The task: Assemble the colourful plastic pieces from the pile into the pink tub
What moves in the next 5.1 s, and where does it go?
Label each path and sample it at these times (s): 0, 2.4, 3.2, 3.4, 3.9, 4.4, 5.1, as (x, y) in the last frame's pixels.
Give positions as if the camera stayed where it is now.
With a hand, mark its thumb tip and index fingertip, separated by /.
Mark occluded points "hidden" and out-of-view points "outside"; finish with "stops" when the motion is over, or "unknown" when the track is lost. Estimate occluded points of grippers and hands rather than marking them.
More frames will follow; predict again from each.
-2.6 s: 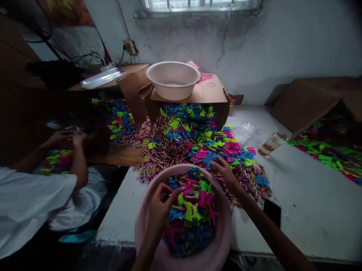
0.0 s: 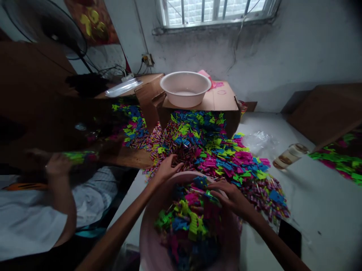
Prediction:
blue plastic toy piece: (201, 183) (205, 189) (205, 189) (205, 189) hidden hidden hidden
pink plastic toy piece: hidden (208, 159) (213, 176) (214, 177) (209, 199) (213, 191) (225, 211)
handful of pink and gold sticks: hidden (194, 159) (193, 175) (194, 178) (184, 193) (175, 181) (186, 207)
left hand: (184, 165)/(180, 158) (202, 147)/(203, 152) (203, 177)/(207, 174) (202, 183)/(208, 175) (200, 199)/(200, 201) (189, 177)/(192, 181) (196, 187)/(200, 193)
right hand: (212, 192)/(207, 189) (209, 150)/(209, 155) (211, 175)/(212, 179) (210, 182)/(212, 185) (209, 201)/(209, 203) (213, 195)/(212, 193) (222, 189)/(217, 193)

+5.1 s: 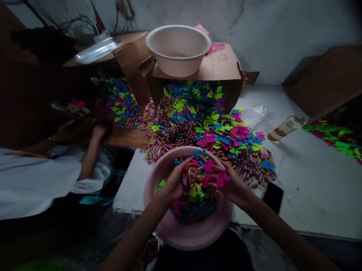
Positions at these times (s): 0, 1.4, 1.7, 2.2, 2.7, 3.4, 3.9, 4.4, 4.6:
pink plastic toy piece: (222, 179) (213, 173) (212, 174) (212, 172) (214, 172) (222, 173) (213, 177) (211, 166) (211, 166)
handful of pink and gold sticks: (186, 178) (194, 177) (193, 175) (205, 171) (205, 170) (211, 175) (199, 183) (178, 170) (178, 176)
left hand: (194, 161)/(198, 166) (207, 174)/(206, 175) (206, 175)/(205, 172) (204, 175)/(206, 177) (203, 175)/(207, 172) (211, 182)/(212, 178) (208, 188)/(205, 190) (181, 160)/(183, 167) (184, 166)/(186, 170)
right hand: (220, 161)/(214, 165) (216, 168)/(220, 163) (213, 170)/(216, 167) (215, 173)/(214, 168) (218, 173)/(216, 169) (226, 175)/(223, 173) (219, 181)/(214, 182) (215, 154)/(212, 144) (224, 142)/(222, 138)

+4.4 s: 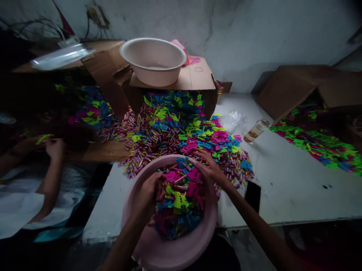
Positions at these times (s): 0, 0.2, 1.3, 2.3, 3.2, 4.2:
blue plastic toy piece: hidden hidden (206, 178) (205, 181) (206, 183) (209, 193)
handful of pink and gold sticks: (159, 184) (159, 191) (177, 177) (181, 187) (186, 191) (184, 204)
left hand: (162, 172)/(165, 180) (165, 179)/(168, 183) (194, 175)/(189, 175) (196, 183)/(196, 178) (194, 187)/(195, 184) (193, 198)/(192, 193)
right hand: (197, 162)/(194, 152) (206, 149)/(204, 145) (204, 180)/(203, 176) (202, 183)/(202, 180) (203, 187)/(200, 183) (203, 196)/(201, 188)

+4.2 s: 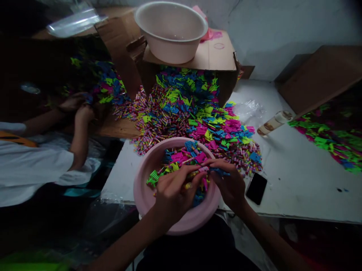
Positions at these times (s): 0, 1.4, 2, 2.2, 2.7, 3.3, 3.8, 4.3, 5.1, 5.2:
blue plastic toy piece: (218, 172) (218, 170) (211, 171) (215, 172) (215, 173) (216, 172) (199, 175) (152, 214) hidden hidden
handful of pink and gold sticks: (192, 179) (197, 189) (176, 168) (175, 168) (180, 173) (186, 175) (169, 174) (130, 240) (84, 254) (86, 248)
left hand: (202, 175)/(200, 170) (200, 179)/(204, 169) (197, 163)/(192, 163) (196, 163)/(191, 165) (201, 167)/(200, 162) (198, 172)/(202, 161) (181, 169)/(182, 168) (137, 225)/(141, 214) (76, 242)/(92, 238) (78, 233)/(94, 231)
right hand: (211, 175)/(211, 167) (210, 173)/(212, 169) (209, 168)/(211, 166) (208, 171)/(213, 171) (209, 171)/(213, 172) (209, 172)/(211, 172) (196, 180)/(196, 171) (145, 226)/(150, 208) (183, 167)/(184, 162) (199, 147)/(201, 143)

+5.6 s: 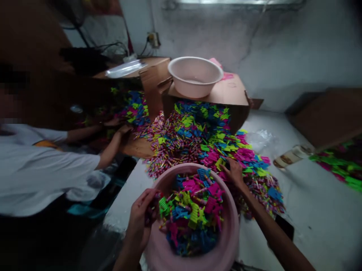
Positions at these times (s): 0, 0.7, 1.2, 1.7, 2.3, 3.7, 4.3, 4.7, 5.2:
blue plastic toy piece: hidden (242, 158) (225, 182) (225, 192) (242, 192) (213, 185) stops
green plastic toy piece: hidden hidden hidden hidden hidden hidden (231, 185) (234, 191) (237, 194)
handful of pink and gold sticks: (153, 206) (205, 189) (202, 193) (206, 198) (220, 194) (173, 199) (202, 206) (202, 208) (207, 191)
left hand: (158, 191)/(158, 195) (217, 183)/(209, 183) (219, 190)/(212, 185) (222, 194)/(219, 190) (235, 194)/(230, 189) (177, 179)/(179, 185) (208, 192)/(203, 202) (207, 196)/(208, 199) (221, 190)/(217, 195)
right hand: (220, 163)/(223, 159) (245, 154)/(241, 157) (231, 190)/(227, 181) (234, 197)/(225, 186) (243, 195)/(241, 191) (241, 176)/(235, 170) (235, 176)/(234, 172) (231, 191)/(231, 188) (240, 189)/(234, 187)

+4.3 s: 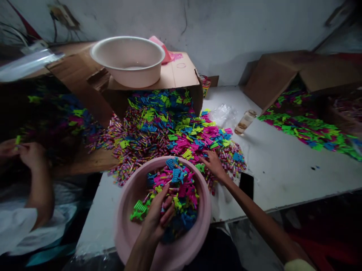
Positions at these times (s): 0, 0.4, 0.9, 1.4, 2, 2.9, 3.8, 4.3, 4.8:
green plastic toy piece: (201, 167) (204, 172) (195, 178) (187, 184) (190, 182) (190, 186) (192, 191) (201, 196) (203, 199)
handful of pink and gold sticks: (168, 202) (166, 204) (166, 187) (162, 192) (165, 197) (159, 197) (167, 208) (181, 219) (179, 226)
left hand: (172, 186)/(170, 197) (169, 191)/(173, 192) (177, 182)/(177, 186) (174, 187)/(174, 183) (179, 192)/(179, 186) (173, 189)/(173, 184) (181, 199)/(183, 193) (180, 216)/(190, 202) (190, 227)/(192, 209)
right hand: (202, 158)/(202, 155) (201, 173)/(201, 170) (195, 174)/(193, 172) (186, 184)/(184, 182) (187, 187)/(186, 183) (188, 188)/(183, 177) (192, 196)/(189, 194) (195, 202)/(191, 198) (197, 207)/(195, 199)

